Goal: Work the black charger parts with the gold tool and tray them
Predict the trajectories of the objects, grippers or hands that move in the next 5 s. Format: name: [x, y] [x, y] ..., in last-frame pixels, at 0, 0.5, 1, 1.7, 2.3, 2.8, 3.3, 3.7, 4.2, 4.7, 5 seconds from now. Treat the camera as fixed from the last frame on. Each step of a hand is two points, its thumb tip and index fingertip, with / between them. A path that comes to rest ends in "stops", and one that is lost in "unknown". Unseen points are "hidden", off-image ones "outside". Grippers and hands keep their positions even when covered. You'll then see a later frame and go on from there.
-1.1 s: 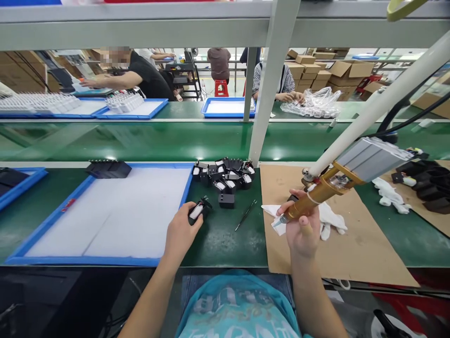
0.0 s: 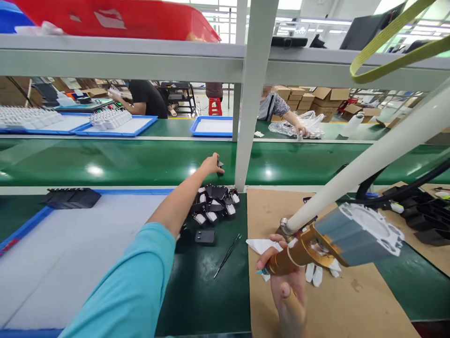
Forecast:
gold glue dispenser tool: [309, 248] [304, 266] [285, 280] [241, 270] [249, 265] [247, 267] [248, 265] [237, 272] [236, 262] [263, 258] [266, 259]
black charger: [219, 167] [165, 318] [158, 332] [173, 315] [177, 301] [178, 310] [180, 312] [188, 310] [175, 294] [172, 296] [181, 293]
left hand: [223, 173]/[219, 158] [169, 325]/[187, 281] [173, 311]/[174, 278] [188, 305]/[185, 282] [181, 289]/[187, 273] [193, 303]/[189, 280] [195, 308]/[192, 283] [202, 301]/[201, 279] [187, 295]/[184, 272] [181, 287]/[186, 267] [185, 289]/[192, 279]
right hand: [286, 285]/[280, 245] [278, 303]/[276, 262] [263, 308]/[258, 272] [218, 303]/[209, 260] [227, 292]/[219, 254] [224, 297]/[216, 255] [228, 294]/[222, 252] [214, 310]/[208, 261] [233, 297]/[217, 254] [254, 286]/[242, 246] [258, 288]/[246, 247]

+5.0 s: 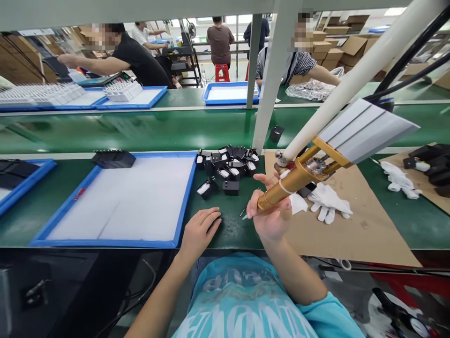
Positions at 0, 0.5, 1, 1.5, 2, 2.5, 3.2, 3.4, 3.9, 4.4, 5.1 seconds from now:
gold glue dispenser tool: [295, 179] [298, 181] [302, 182] [306, 176] [308, 183] [307, 181] [309, 182] [306, 181] [276, 176] [278, 177] [272, 183]
black charger: [217, 220] [214, 219] [186, 215] [133, 160] stops
black charger: [276, 134] [276, 134] [276, 134] [276, 134] [276, 134] [226, 122] [202, 219] [201, 220] [210, 227] [213, 230] [219, 229]
left hand: [218, 220]/[222, 214] [218, 221]/[225, 213] [177, 206]/[188, 192] [140, 156]/[139, 149] [228, 139]/[222, 120] [219, 155]/[221, 137] [204, 221]/[205, 201] [199, 213]/[202, 208] [220, 228]/[215, 218] [223, 232]/[219, 223] [231, 228]/[227, 218]
right hand: [288, 197]/[275, 176] [292, 199]/[279, 182] [297, 200]/[286, 178] [297, 191]/[284, 175] [303, 198]/[292, 177] [302, 197]/[287, 181] [296, 203]/[289, 184] [292, 204]/[285, 185] [263, 199]/[250, 175] [264, 197]/[251, 186] [257, 205]/[241, 191]

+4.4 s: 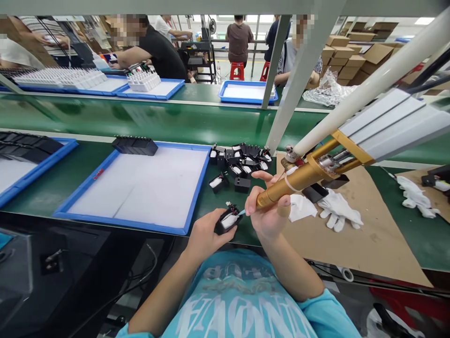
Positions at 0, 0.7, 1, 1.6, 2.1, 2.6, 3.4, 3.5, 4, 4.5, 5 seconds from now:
gold glue dispenser tool: [302, 177] [299, 181] [299, 176] [309, 179] [312, 177] [320, 180] [320, 181] [321, 180] [323, 180] [325, 185] [325, 187]
black charger: [228, 221] [234, 221] [231, 218] [224, 216] [230, 215] [220, 214] [156, 145] [157, 144] [159, 148] stops
black charger: [214, 155] [214, 155] [214, 155] [214, 155] [214, 155] [214, 155] [214, 155] [214, 155] [212, 154] [215, 215] [220, 216]
left hand: [233, 226]/[229, 216] [242, 223]/[238, 213] [235, 222]/[234, 207] [230, 215]/[234, 205] [234, 218]/[235, 208] [214, 198]/[222, 197] [165, 147]/[162, 140] [164, 147]/[160, 137] [215, 161]/[214, 142] [207, 224]/[221, 203] [217, 213]/[215, 196]
right hand: [287, 194]/[272, 183] [281, 200]/[263, 186] [290, 199]/[273, 174] [301, 194]/[286, 179] [303, 194]/[290, 180] [308, 198]/[298, 180] [311, 196]/[297, 181] [311, 195]/[296, 182] [313, 197]/[298, 182] [317, 204]/[302, 190] [315, 207]/[305, 187]

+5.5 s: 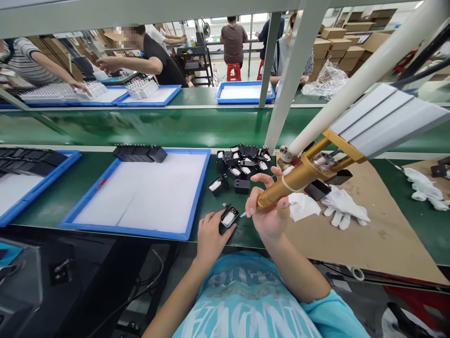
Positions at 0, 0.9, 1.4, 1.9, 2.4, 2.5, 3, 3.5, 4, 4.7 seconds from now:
gold glue dispenser tool: [297, 178] [300, 177] [297, 179] [304, 174] [309, 176] [309, 177] [314, 177] [316, 178] [318, 176] [320, 185]
black charger: [217, 187] [217, 187] [217, 187] [217, 187] [217, 187] [217, 187] [217, 187] [217, 187] [217, 187] [222, 222]
black charger: [229, 218] [237, 220] [240, 222] [227, 216] [232, 218] [234, 218] [222, 214] [173, 157] [166, 155] [166, 155]
left hand: [233, 225]/[225, 210] [242, 226]/[239, 212] [246, 224]/[242, 209] [226, 215]/[227, 202] [234, 218]/[239, 210] [236, 219]/[239, 209] [218, 200]/[225, 201] [180, 160]/[173, 154] [213, 179]/[210, 162] [227, 230]/[230, 212]
right hand: [286, 195]/[273, 177] [287, 196]/[273, 172] [284, 196]/[268, 178] [296, 193]/[281, 171] [300, 194]/[287, 173] [301, 194]/[287, 173] [306, 195]/[291, 177] [311, 195]/[295, 175] [310, 193]/[293, 177] [311, 204]/[295, 187]

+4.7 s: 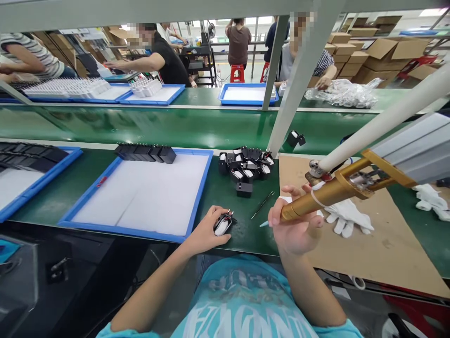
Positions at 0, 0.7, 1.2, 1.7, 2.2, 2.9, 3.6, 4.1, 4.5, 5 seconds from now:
gold glue dispenser tool: [328, 193] [302, 191] [308, 189] [301, 191] [303, 185] [315, 187] [316, 188] [323, 190] [326, 190] [327, 190]
black charger: [223, 225] [228, 229] [231, 233] [237, 230] [232, 222] [226, 212] stops
left hand: [228, 233]/[231, 214] [234, 231]/[228, 220] [238, 234]/[232, 225] [245, 229]/[241, 219] [238, 225]/[234, 217] [227, 214]/[233, 207] [234, 208]/[230, 206] [235, 212]/[231, 204] [232, 208]/[234, 205] [235, 212]/[229, 202]
right hand: [318, 213]/[301, 194] [292, 211]/[275, 185] [293, 209]/[276, 187] [287, 213]/[269, 184] [295, 210]/[277, 186] [307, 205]/[292, 183] [309, 205]/[295, 184] [315, 205]/[300, 190] [323, 206]/[300, 194] [323, 208]/[306, 193]

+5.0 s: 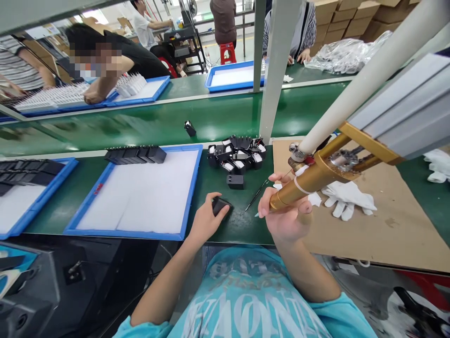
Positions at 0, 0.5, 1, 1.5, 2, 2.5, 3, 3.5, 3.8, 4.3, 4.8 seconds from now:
gold glue dispenser tool: [312, 178] [310, 178] [313, 176] [318, 184] [322, 192] [323, 190] [324, 185] [329, 191] [337, 190] stops
black charger: [221, 206] [198, 206] [163, 153] [166, 157] [166, 157] [163, 154] [162, 155] [175, 222] [175, 226] [173, 231] [171, 232]
black charger: [190, 129] [190, 129] [190, 129] [158, 122] [178, 160] [204, 198] stops
left hand: [228, 207]/[222, 197] [189, 194]/[202, 191] [172, 153]/[166, 147] [173, 124]/[164, 122] [190, 171]/[194, 166] [170, 156]/[160, 145] [165, 155]/[161, 146] [155, 208]/[178, 200] [147, 219]/[176, 204] [142, 231]/[171, 209] [144, 239]/[172, 214]
right hand: [307, 199]/[291, 182] [307, 200]/[290, 178] [310, 192]/[289, 168] unknown

